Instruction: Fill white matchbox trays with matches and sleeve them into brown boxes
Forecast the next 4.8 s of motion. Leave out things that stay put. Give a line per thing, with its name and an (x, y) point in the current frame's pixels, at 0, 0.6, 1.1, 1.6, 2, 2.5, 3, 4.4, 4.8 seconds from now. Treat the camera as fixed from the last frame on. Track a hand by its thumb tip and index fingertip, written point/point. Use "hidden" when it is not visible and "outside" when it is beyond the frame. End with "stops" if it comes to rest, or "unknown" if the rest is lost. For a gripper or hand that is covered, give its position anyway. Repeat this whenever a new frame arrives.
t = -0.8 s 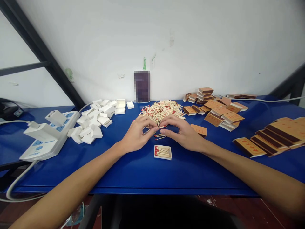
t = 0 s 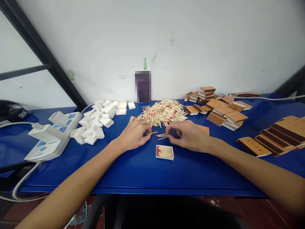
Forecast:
left hand: (151, 133)/(149, 136) (154, 139)/(161, 138) (149, 130)/(147, 135) (149, 134)/(146, 137) (150, 134)/(150, 138) (149, 134)/(148, 137) (150, 132)/(148, 135) (147, 131)/(146, 133) (148, 129)/(149, 131)
right hand: (170, 135)/(168, 136) (164, 137)/(164, 138) (165, 135)/(161, 135) (161, 133)/(157, 127) (164, 131)/(160, 129) (170, 128)/(167, 128) (172, 129)/(164, 127) (166, 134)/(164, 136) (165, 137)/(161, 139)

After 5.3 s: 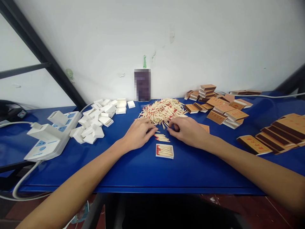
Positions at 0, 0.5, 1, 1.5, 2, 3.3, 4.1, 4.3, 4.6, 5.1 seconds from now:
small bunch of red-tipped matches: (162, 137) (162, 137) (162, 138) (161, 138) (161, 138) (161, 135) (165, 142) (166, 148) (165, 150) (163, 150)
left hand: (157, 129)/(156, 133) (158, 132)/(160, 132) (157, 136)/(159, 134) (152, 133)/(155, 133) (156, 135)/(157, 135) (158, 136)/(156, 136) (157, 134)/(159, 136) (158, 138)/(160, 135) (157, 136)/(157, 137) (152, 137)/(149, 138)
right hand: (170, 128)/(171, 130) (173, 130)/(174, 132) (165, 134)/(166, 138) (162, 137)/(161, 137) (163, 140)/(162, 139) (163, 136)/(158, 135) (169, 144)/(165, 146) (165, 150)/(162, 152) (165, 152)/(166, 155) (165, 149)/(165, 153)

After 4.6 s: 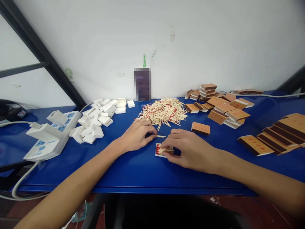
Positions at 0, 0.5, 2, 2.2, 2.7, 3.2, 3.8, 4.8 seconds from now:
left hand: (157, 136)/(157, 137) (152, 137)/(149, 138) (163, 156)/(159, 148) (164, 156)/(160, 147) (165, 158)/(159, 145) (165, 158)/(159, 146) (162, 144)/(165, 133) (159, 139)/(163, 135)
right hand: (165, 152)/(166, 155) (165, 149)/(165, 153) (166, 144)/(168, 147) (165, 148)/(169, 146) (160, 149)/(168, 146) (161, 145)/(171, 146) (170, 132)/(167, 129) (168, 135)/(162, 133)

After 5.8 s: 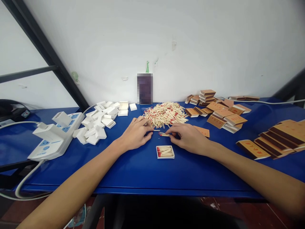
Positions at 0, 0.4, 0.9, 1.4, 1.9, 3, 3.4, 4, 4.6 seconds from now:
few red-tipped matches: (164, 134) (165, 132) (163, 131) (163, 132) (160, 137) (161, 137) (160, 137) (165, 149) (164, 148)
left hand: (152, 134)/(153, 132) (154, 140)/(155, 143) (159, 140)/(163, 137) (157, 140)/(161, 140) (154, 143)/(155, 141) (161, 138)/(156, 138) (160, 137)/(155, 139) (163, 155)/(161, 149) (162, 155)/(157, 148)
right hand: (171, 136)/(166, 137) (172, 133)/(171, 135) (169, 131)/(169, 133) (169, 133)/(169, 135) (167, 136)/(165, 138) (162, 137)/(164, 139) (162, 137)/(164, 139) (167, 152)/(171, 153) (170, 148)/(172, 151)

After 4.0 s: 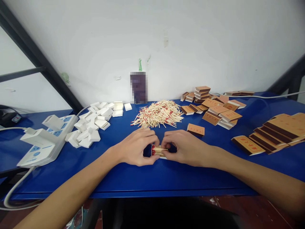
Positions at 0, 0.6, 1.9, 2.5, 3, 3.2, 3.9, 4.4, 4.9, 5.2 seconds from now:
white matchbox tray with matches: (160, 152) (159, 150) (160, 148) (160, 149) (158, 145) (158, 144) (158, 142) stops
brown matchbox sleeve: (196, 130) (196, 130) (194, 129) (178, 143) (174, 146) (174, 146) (172, 143) (172, 142) (167, 141) (163, 143)
left hand: (158, 156)/(156, 149) (157, 156)/(152, 149) (152, 146)/(148, 149) (157, 155)/(161, 141) (156, 151)/(155, 142) (156, 149)/(155, 142) (155, 147)/(156, 140) (156, 146)/(156, 138) (156, 147)/(158, 137) (161, 152)/(156, 140)
right hand: (162, 152)/(166, 153) (165, 148)/(167, 151) (188, 126)/(195, 126) (176, 149)/(183, 146) (175, 152)/(180, 146) (175, 152)/(179, 146) (173, 149)/(180, 145) (172, 147)/(178, 143) (168, 147)/(172, 143) (165, 148)/(168, 145)

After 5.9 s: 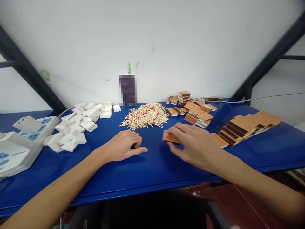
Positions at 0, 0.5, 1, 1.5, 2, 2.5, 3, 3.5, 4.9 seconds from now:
brown matchbox sleeve: (172, 137) (223, 139) (222, 139) (224, 138) stops
empty white matchbox tray: hidden hidden hidden hidden (115, 123) (148, 156) stops
brown matchbox sleeve: hidden hidden hidden (187, 112) (177, 134) (165, 135) (165, 135) (165, 135) hidden
left hand: (148, 150)/(136, 150) (148, 149)/(138, 151) (145, 145)/(137, 148) (107, 119)/(111, 114) (120, 124)/(125, 121) (147, 146)/(150, 144) (138, 137)/(139, 140) (139, 137)/(132, 143) (141, 138)/(143, 139)
right hand: (171, 142)/(170, 137) (215, 138)/(223, 139) (209, 135)/(210, 128) (186, 119)/(184, 117) (176, 133)/(181, 136) (153, 120)/(156, 121) (152, 123)/(152, 123) (153, 124)/(153, 125) (148, 139)/(145, 140)

